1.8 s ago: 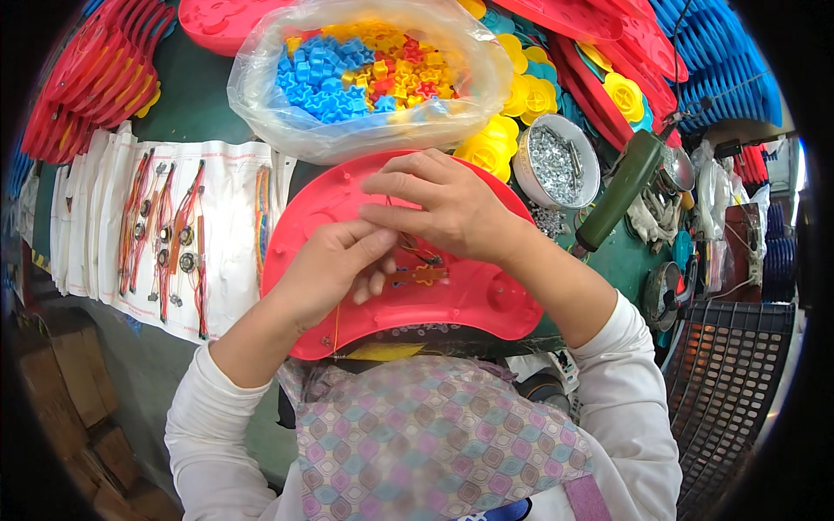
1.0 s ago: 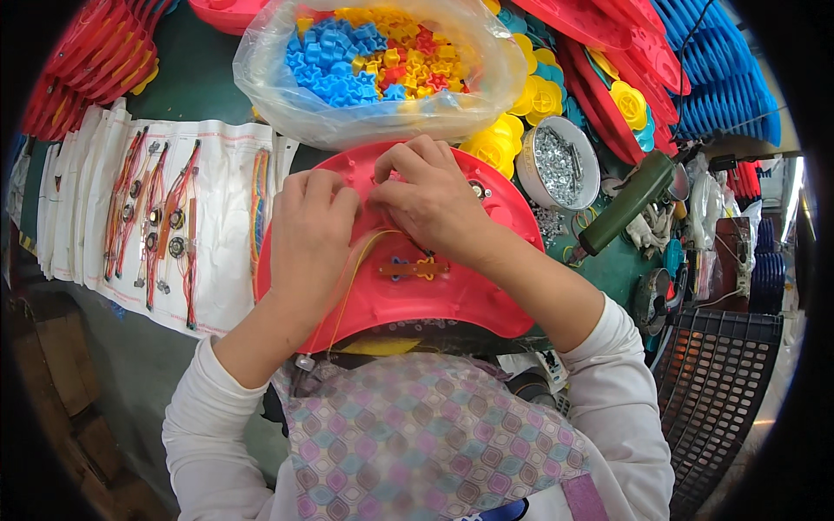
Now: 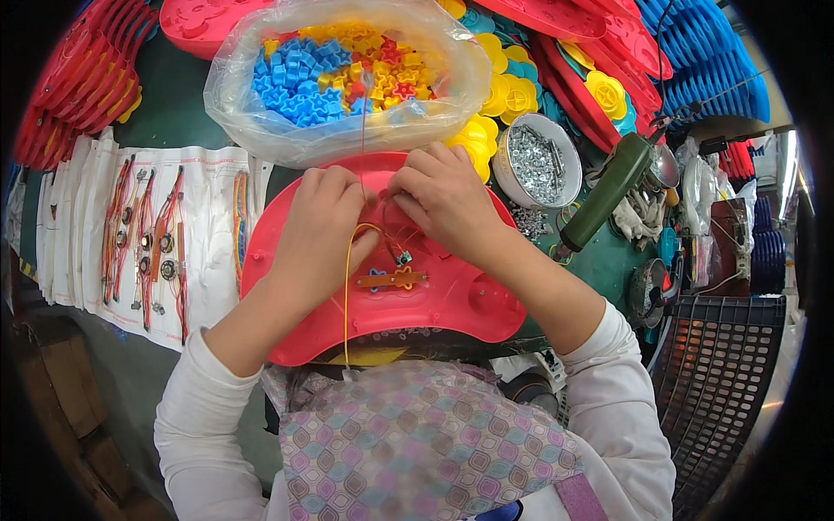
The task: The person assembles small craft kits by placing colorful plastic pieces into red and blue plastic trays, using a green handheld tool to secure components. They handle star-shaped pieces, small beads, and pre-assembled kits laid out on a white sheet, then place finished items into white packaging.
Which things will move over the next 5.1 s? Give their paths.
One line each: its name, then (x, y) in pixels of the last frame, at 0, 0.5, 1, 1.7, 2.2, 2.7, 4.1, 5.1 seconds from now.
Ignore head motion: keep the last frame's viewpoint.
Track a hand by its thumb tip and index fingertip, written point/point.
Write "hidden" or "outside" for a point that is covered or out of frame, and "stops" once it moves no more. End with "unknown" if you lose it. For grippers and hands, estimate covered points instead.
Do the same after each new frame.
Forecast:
empty red plastic tray: (206, 22) (206, 22) (206, 22) (206, 22) (206, 22) (206, 22) (206, 22) outside
yellow plastic flower: (472, 143) (472, 143) (472, 143) (472, 143) (472, 143) (463, 162) (282, 300) (282, 300)
blue plastic flower: hidden hidden hidden hidden hidden hidden (487, 173) (481, 282)
left hand: (362, 234)/(365, 202) (367, 233)/(385, 198) (272, 256)/(275, 217) unknown
right hand: (396, 200)/(396, 191) (418, 214)/(419, 209) (428, 228)/(435, 224) (439, 250)/(418, 234) (444, 235)/(425, 213) (482, 171)/(486, 165) (508, 162)/(513, 165) (441, 242)/(444, 212)

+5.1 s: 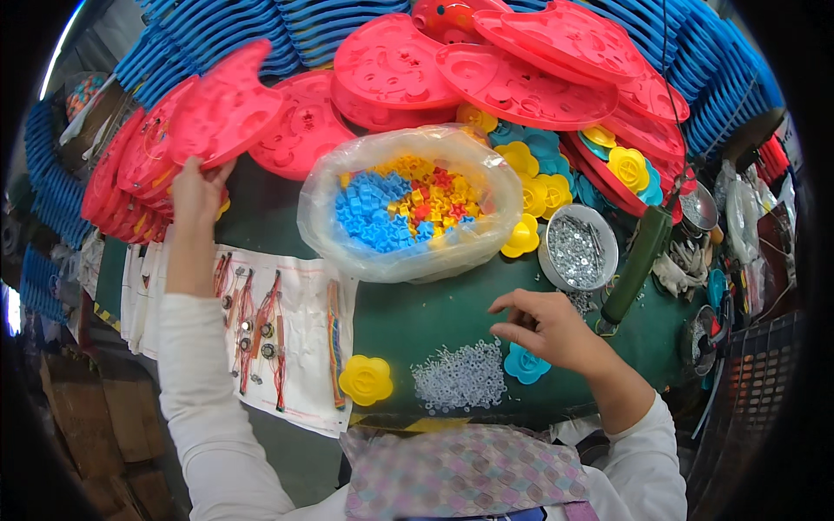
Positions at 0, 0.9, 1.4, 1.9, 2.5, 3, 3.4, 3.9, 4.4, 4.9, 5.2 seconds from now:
empty red plastic tray: (224, 109) (447, 328) (449, 328) (456, 319) (392, 377) stops
flat white sheet: (287, 332) (287, 332) (287, 332) (287, 332) (287, 332) (287, 349) (277, 355) (291, 356) (271, 366) (238, 385) (238, 385)
bunch of red wire harnesses: (250, 328) (250, 328) (250, 328) (250, 328) (250, 328) (250, 328) (250, 328) (250, 328) (250, 328) (250, 328) (263, 347)
left hand: (198, 156)/(206, 146) (344, 379)/(334, 353) (358, 373)/(340, 350) (379, 380)/(364, 351) (299, 420)/(285, 413) (240, 384)/(247, 389) (236, 387)/(243, 392) (336, 435)/(344, 435) (347, 433)/(357, 426) (226, 400)/(231, 399) (204, 328)/(190, 318)
right hand: (493, 333)/(494, 308) (536, 348)/(542, 315) (543, 342)/(552, 305) (543, 339)/(557, 288) (379, 311)/(357, 292) (325, 267)/(306, 239) (313, 269)/(291, 244) (351, 289)/(331, 269) (345, 294)/(321, 270) (236, 348)/(215, 323) (233, 341)/(216, 310)

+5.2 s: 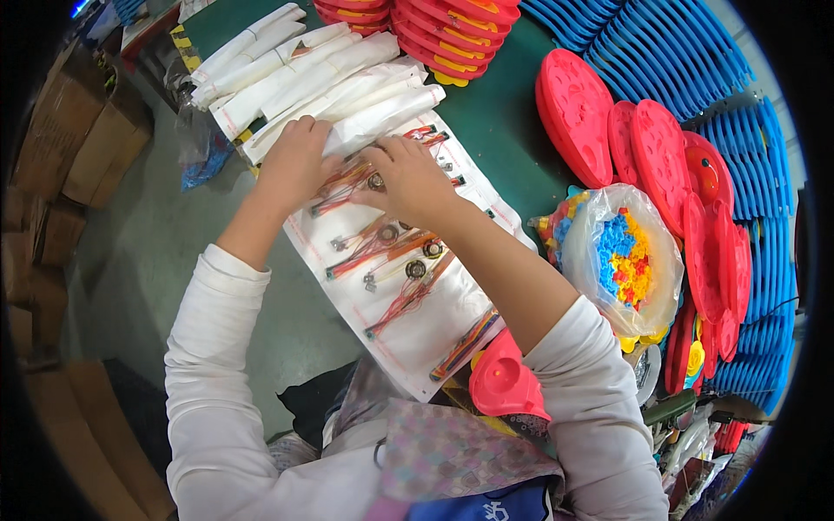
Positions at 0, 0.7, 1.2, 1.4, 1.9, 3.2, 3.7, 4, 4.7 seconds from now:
bunch of red wire harnesses: (387, 234) (421, 291) stops
white wrapping sheet with wire harnesses: (371, 124) (378, 168) (355, 182) (358, 180) (377, 198) (382, 213) (377, 178) (376, 159) (394, 214)
rolled white sheet bundle: (345, 95) (345, 95) (345, 95) (345, 95) (345, 95) (348, 71) (341, 68) stops
left hand: (333, 156)/(326, 130) (350, 192)/(356, 156) (322, 138)/(314, 132) (334, 141)/(318, 147) (342, 174)/(332, 158) (304, 112)/(297, 76) (270, 199)/(275, 131) (267, 216)/(289, 139) (345, 240)/(366, 180)
right hand: (354, 198)/(364, 153) (405, 227)/(393, 187) (393, 209)/(363, 161) (392, 208)/(366, 164) (396, 212)/(394, 184) (341, 224)/(346, 180) (425, 138)/(416, 129) (497, 125)/(432, 130) (482, 129)/(428, 153)

